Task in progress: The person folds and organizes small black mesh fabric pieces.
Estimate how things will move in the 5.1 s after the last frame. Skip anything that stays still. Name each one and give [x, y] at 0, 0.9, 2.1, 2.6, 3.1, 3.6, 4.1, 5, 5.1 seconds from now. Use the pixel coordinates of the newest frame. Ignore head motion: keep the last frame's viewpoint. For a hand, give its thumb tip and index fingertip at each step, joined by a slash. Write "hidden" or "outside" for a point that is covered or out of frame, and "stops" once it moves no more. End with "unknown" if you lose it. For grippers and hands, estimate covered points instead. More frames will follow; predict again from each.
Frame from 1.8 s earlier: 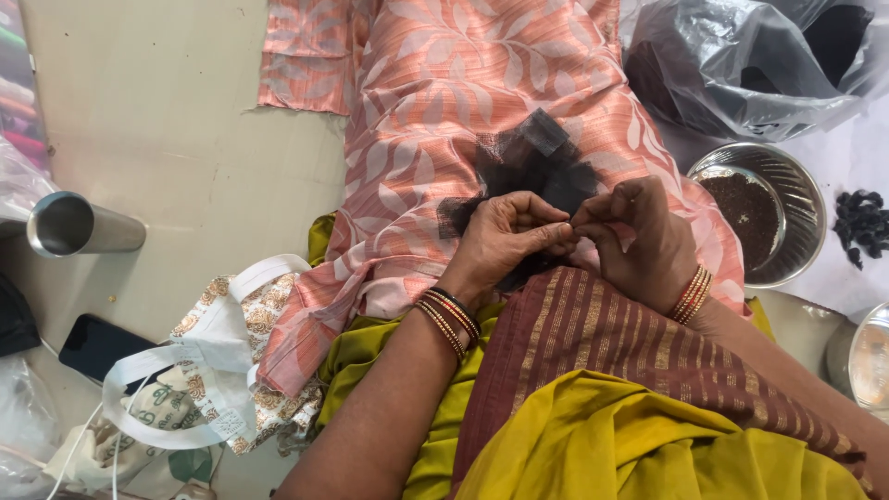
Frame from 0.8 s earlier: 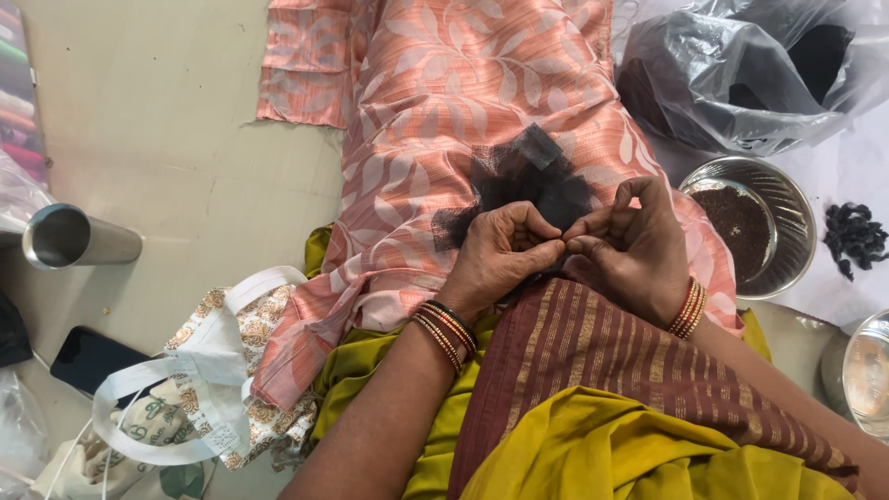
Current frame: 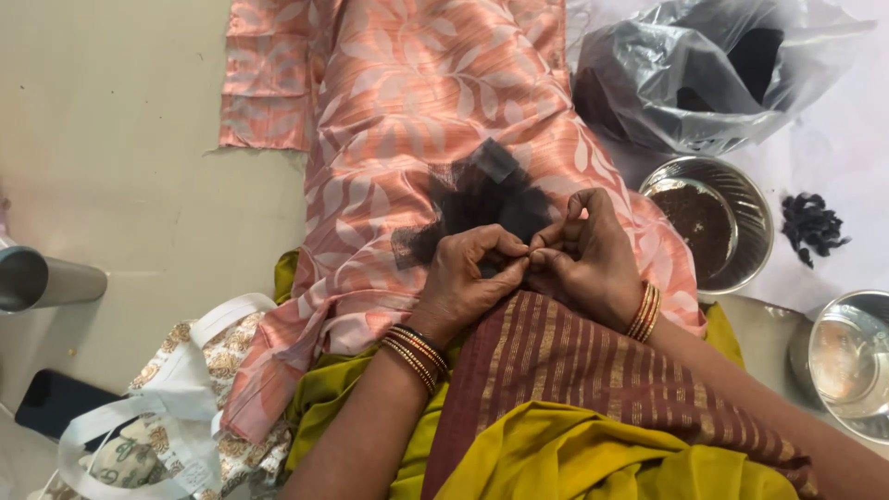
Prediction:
sheer black mesh square: hidden hidden hidden [523, 204] [500, 239] [422, 198] [426, 194] stops
left hand: [522, 262]/[517, 254] [517, 246]/[512, 218] [406, 210]/[440, 188] [445, 203]/[471, 196] [494, 231]/[491, 228] [428, 205]/[439, 202] [411, 209]/[436, 192] stops
right hand: [540, 250]/[566, 215] [773, 194]/[822, 189] [494, 276]/[479, 237] [533, 210]/[517, 199] [520, 242]/[523, 194] [514, 234]/[522, 204] [470, 280]/[471, 238] [498, 264]/[490, 248] [500, 268]/[490, 239]

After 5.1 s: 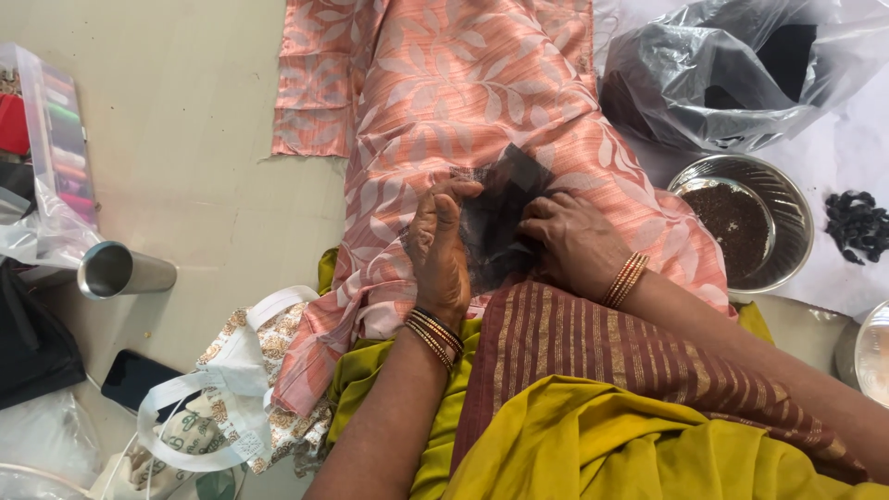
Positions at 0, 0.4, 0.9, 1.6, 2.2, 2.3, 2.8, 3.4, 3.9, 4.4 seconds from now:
sheer black mesh square: [457, 187] [452, 189] [451, 187] [484, 201] [474, 205] [469, 201] [494, 218] [524, 237] stops
left hand: [441, 199]/[468, 189] [438, 199]/[467, 193] [440, 195]/[469, 194] [496, 210]/[496, 216] [485, 209]/[474, 205] [478, 207]/[468, 201] [509, 224]/[504, 221] [526, 242]/[512, 232] [518, 245]/[510, 238] [526, 236]/[519, 236]
right hand: [531, 264]/[521, 236] [518, 260]/[488, 213] [520, 219]/[521, 211] [531, 215]/[529, 207] [534, 250]/[522, 207] [538, 254]/[517, 207] [529, 220]/[517, 181] [535, 245]/[537, 232] stops

